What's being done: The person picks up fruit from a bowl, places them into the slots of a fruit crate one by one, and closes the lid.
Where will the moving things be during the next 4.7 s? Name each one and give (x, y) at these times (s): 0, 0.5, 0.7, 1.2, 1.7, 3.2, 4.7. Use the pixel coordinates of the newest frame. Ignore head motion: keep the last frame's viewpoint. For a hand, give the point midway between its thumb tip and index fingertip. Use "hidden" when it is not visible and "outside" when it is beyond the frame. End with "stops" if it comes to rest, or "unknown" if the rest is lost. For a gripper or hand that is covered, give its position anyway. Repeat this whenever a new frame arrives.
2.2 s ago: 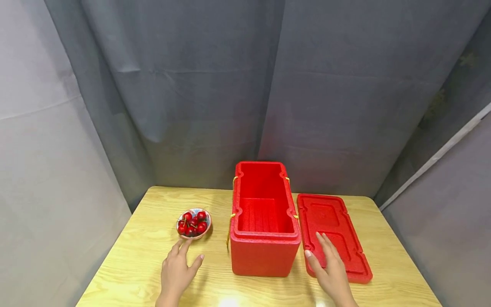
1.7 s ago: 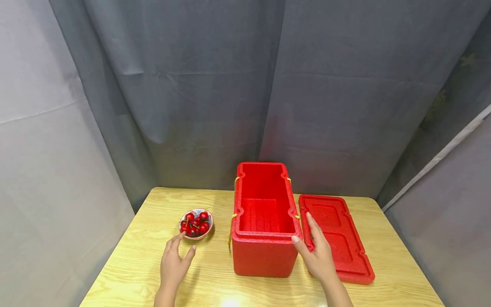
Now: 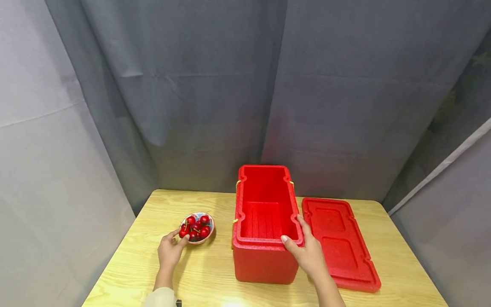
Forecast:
bright red cherry: (183, 233) (178, 232) (177, 233) (191, 235) (214, 230) (242, 203) (258, 189)
left hand: (193, 231) (188, 230) (187, 231) (202, 232) (222, 227) (251, 202) (266, 187)

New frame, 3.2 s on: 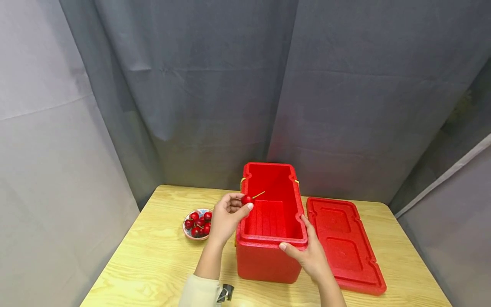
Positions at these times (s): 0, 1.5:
bright red cherry: (246, 200) (263, 187)
left hand: (255, 200) (270, 186)

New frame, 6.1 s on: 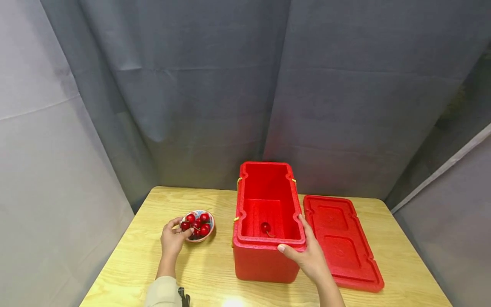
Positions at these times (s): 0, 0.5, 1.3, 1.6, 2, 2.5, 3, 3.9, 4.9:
dark red cherry: (185, 226) (184, 226) (180, 229) (178, 233) (177, 234) (185, 238) (201, 242) (217, 213) (248, 176)
left hand: (196, 221) (196, 222) (190, 224) (187, 228) (187, 230) (197, 233) (212, 237) (226, 210) (257, 175)

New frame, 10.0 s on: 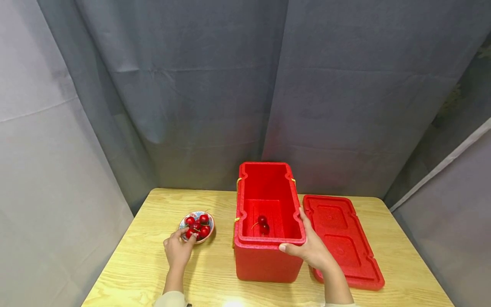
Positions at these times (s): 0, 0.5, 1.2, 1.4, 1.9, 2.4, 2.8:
red cherry: (189, 233) (188, 228) (199, 220) (202, 216) (220, 210) (237, 197) (249, 189)
left hand: (201, 229) (198, 224) (210, 215) (213, 213) (229, 208) (246, 196) (257, 187)

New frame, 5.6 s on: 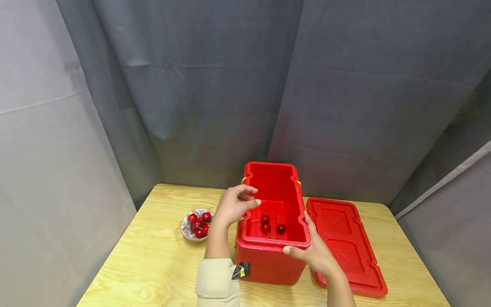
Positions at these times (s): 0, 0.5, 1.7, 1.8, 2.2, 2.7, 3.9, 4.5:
red cherry: (199, 233) (199, 233) (199, 233) (199, 233) (199, 233) (199, 233) (202, 228) (203, 223)
left hand: (265, 195) (259, 212) (224, 226) (222, 227) (216, 228) (214, 227) (215, 223) (214, 220)

